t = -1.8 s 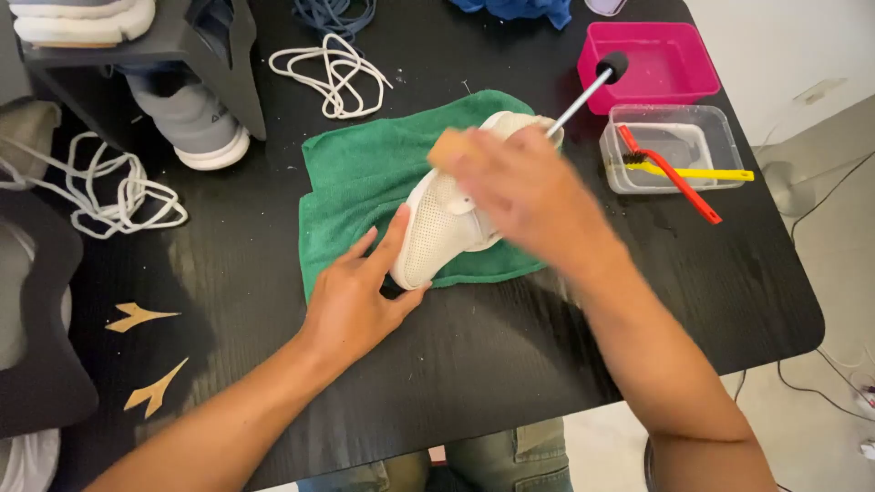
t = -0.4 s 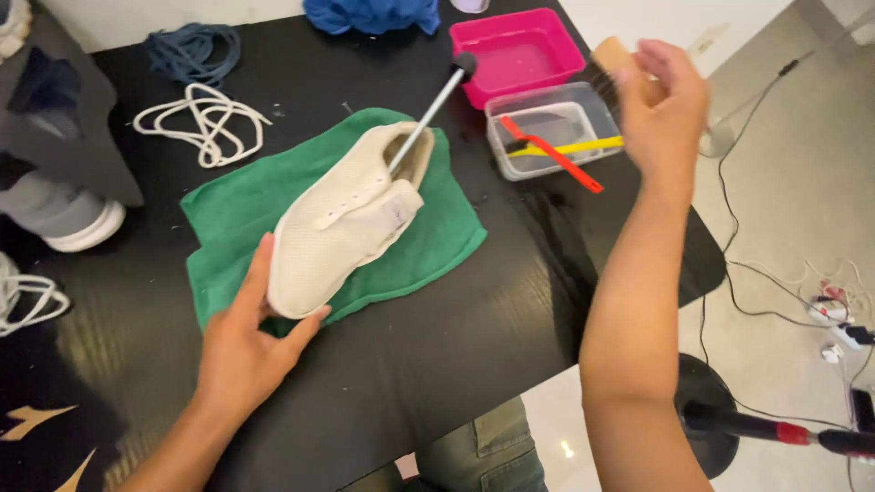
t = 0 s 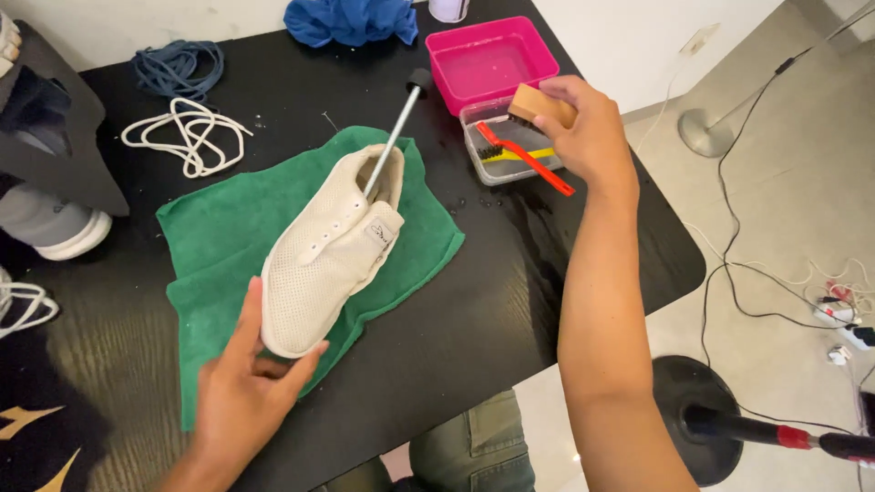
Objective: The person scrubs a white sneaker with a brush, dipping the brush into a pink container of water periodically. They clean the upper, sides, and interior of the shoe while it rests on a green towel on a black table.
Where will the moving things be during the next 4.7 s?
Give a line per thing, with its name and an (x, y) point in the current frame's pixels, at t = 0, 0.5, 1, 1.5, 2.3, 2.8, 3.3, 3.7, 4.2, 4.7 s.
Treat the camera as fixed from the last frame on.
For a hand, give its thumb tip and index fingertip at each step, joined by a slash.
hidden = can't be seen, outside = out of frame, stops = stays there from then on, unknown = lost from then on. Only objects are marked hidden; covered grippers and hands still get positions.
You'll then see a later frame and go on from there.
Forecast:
white sneaker with shoe tree inside: (332, 250) (312, 226) (306, 216) (312, 221) (312, 224) stops
wooden scrubbing brush: (541, 109) (539, 110) (534, 126) (545, 92) (549, 80) (492, 31) (481, 54) (492, 39) (501, 11) (515, 16)
left hand: (316, 357)/(255, 280) (267, 311)/(225, 221) (188, 246)/(233, 228) (214, 257)/(239, 225) (215, 257)/(239, 224) stops
right hand: (538, 119)/(540, 87) (539, 121)/(531, 93) (537, 135)/(530, 107) (552, 94)/(555, 65) (552, 80)/(563, 48) (491, 36)/(496, 1) (483, 62)/(482, 34) (491, 35)/(494, 3) (501, 20)/outside (501, 28)/outside

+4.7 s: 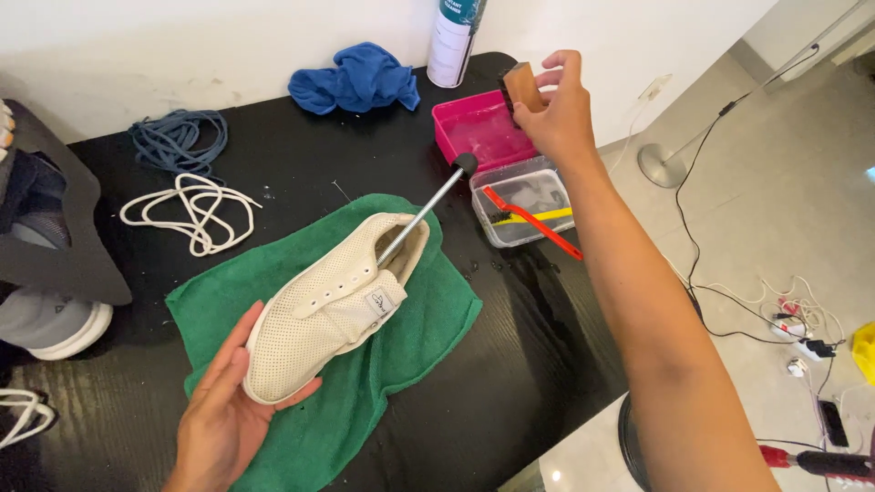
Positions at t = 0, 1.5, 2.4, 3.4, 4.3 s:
white sneaker with shoe tree inside: (335, 306) (351, 309) (346, 308) (349, 297) (351, 299)
wooden scrubbing brush: (524, 92) (279, 284) (306, 268) (285, 324) (293, 348)
left hand: (242, 353)/(261, 307) (260, 345)/(297, 315) (263, 350)/(298, 313) (268, 351)/(299, 314) (272, 355)/(300, 313)
right hand: (510, 101)/(539, 68) (307, 281)/(260, 279) (291, 295)/(272, 246) (270, 359)/(260, 315) (275, 383)/(262, 341)

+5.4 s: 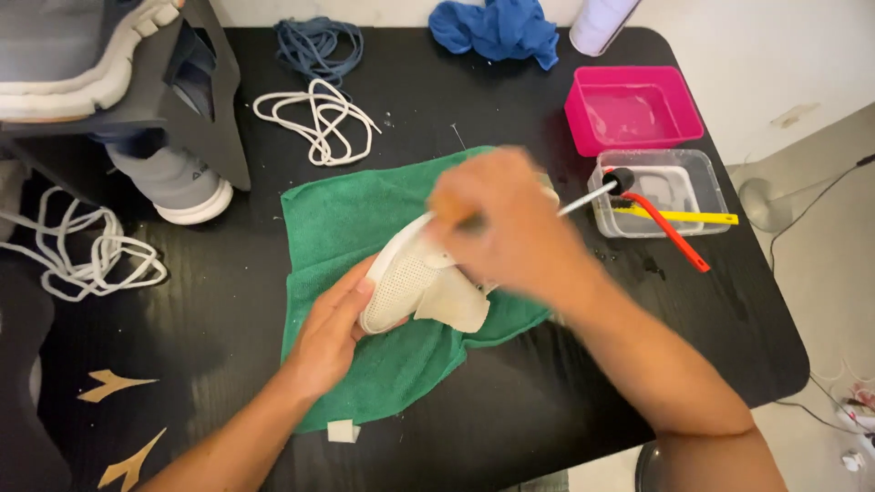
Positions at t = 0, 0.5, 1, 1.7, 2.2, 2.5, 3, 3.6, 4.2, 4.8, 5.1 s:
wooden scrubbing brush: (458, 205) (473, 194) (438, 222) (429, 221) (393, 275) (418, 235) (428, 228) (460, 199) (447, 210) (497, 188) (518, 167)
right hand: (434, 232)/(436, 215) (448, 223)/(451, 179) (408, 263)/(402, 202) (411, 254)/(390, 217) (381, 318)/(358, 285) (398, 264)/(377, 226) (405, 247)/(392, 219) (435, 231)/(434, 185) (425, 247)/(417, 200) (472, 201)/(466, 210) (496, 184)/(497, 149)

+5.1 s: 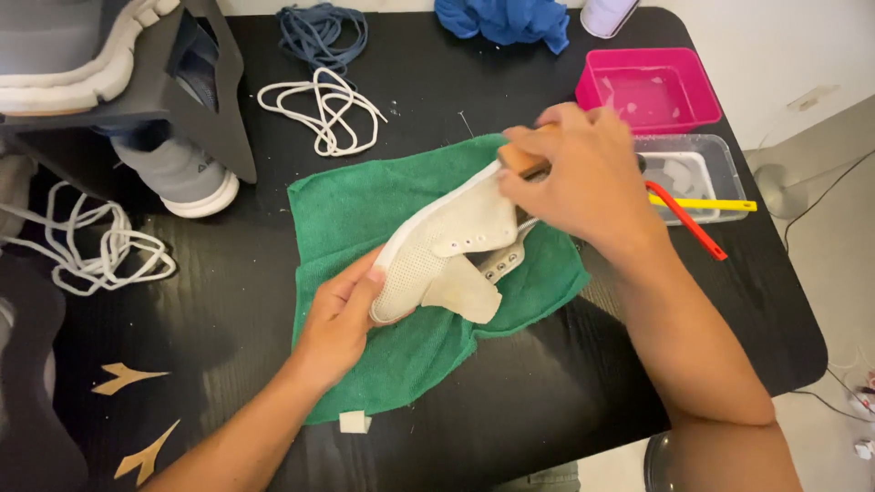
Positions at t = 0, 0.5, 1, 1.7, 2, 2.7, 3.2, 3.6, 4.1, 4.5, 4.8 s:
wooden scrubbing brush: (528, 156) (494, 193) (448, 235) (462, 217) (493, 192) (491, 199) (501, 207) (522, 192) (530, 164) (472, 196) (480, 176)
right hand: (505, 174)/(506, 137) (477, 227)/(460, 180) (446, 279)/(421, 235) (460, 249)/(433, 217) (480, 227)/(467, 180) (469, 228)/(468, 177) (477, 239)/(477, 195) (505, 228)/(489, 182) (510, 197)/(507, 152) (456, 219)/(454, 181) (450, 205)/(464, 159)

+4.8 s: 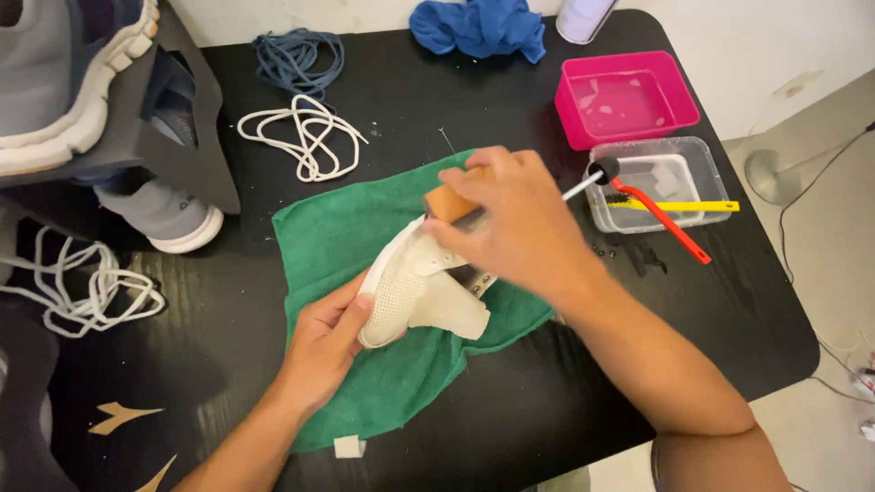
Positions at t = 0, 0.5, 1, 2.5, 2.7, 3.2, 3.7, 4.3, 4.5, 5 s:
wooden scrubbing brush: (457, 198) (440, 210) (437, 218) (466, 205) (423, 260) (455, 245) (490, 189) (503, 194) (462, 231) (518, 190)
left hand: (369, 297)/(387, 264) (372, 298)/(391, 267) (378, 301)/(395, 267) (385, 306)/(399, 267) (386, 307)/(401, 268) (390, 316)/(403, 274) (388, 311)/(400, 271) (385, 310)/(398, 274) (387, 312)/(400, 274) (390, 317)/(404, 278)
right hand: (429, 229)/(441, 182) (412, 243)/(419, 195) (414, 250)/(419, 199) (439, 239)/(445, 181) (408, 306)/(392, 248) (445, 280)/(427, 240) (465, 214)/(475, 165) (476, 223)/(491, 178) (442, 270)/(438, 218) (491, 215)/(497, 185)

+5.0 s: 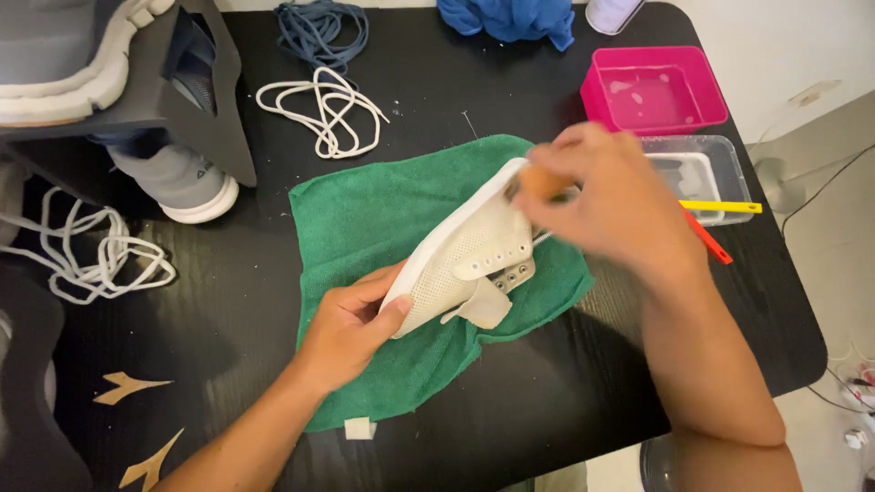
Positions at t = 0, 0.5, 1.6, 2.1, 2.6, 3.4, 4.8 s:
white sneaker with shoe tree inside: (468, 249) (472, 249) (469, 255) (473, 254) (470, 251) (460, 254) (441, 229)
wooden scrubbing brush: (547, 179) (555, 162) (517, 186) (479, 237) (474, 232) (502, 184) (659, 178)
left hand: (407, 301)/(421, 263) (403, 297)/(417, 262) (405, 295)/(415, 258) (402, 296)/(416, 263) (402, 290)/(415, 254) (397, 283)/(407, 246) (449, 295)/(386, 218)
right hand: (518, 202)/(524, 173) (530, 170)/(522, 165) (491, 220)/(499, 168) (458, 271)/(443, 227) (450, 241)/(454, 241) (477, 218)/(479, 174) (764, 140)/(646, 161)

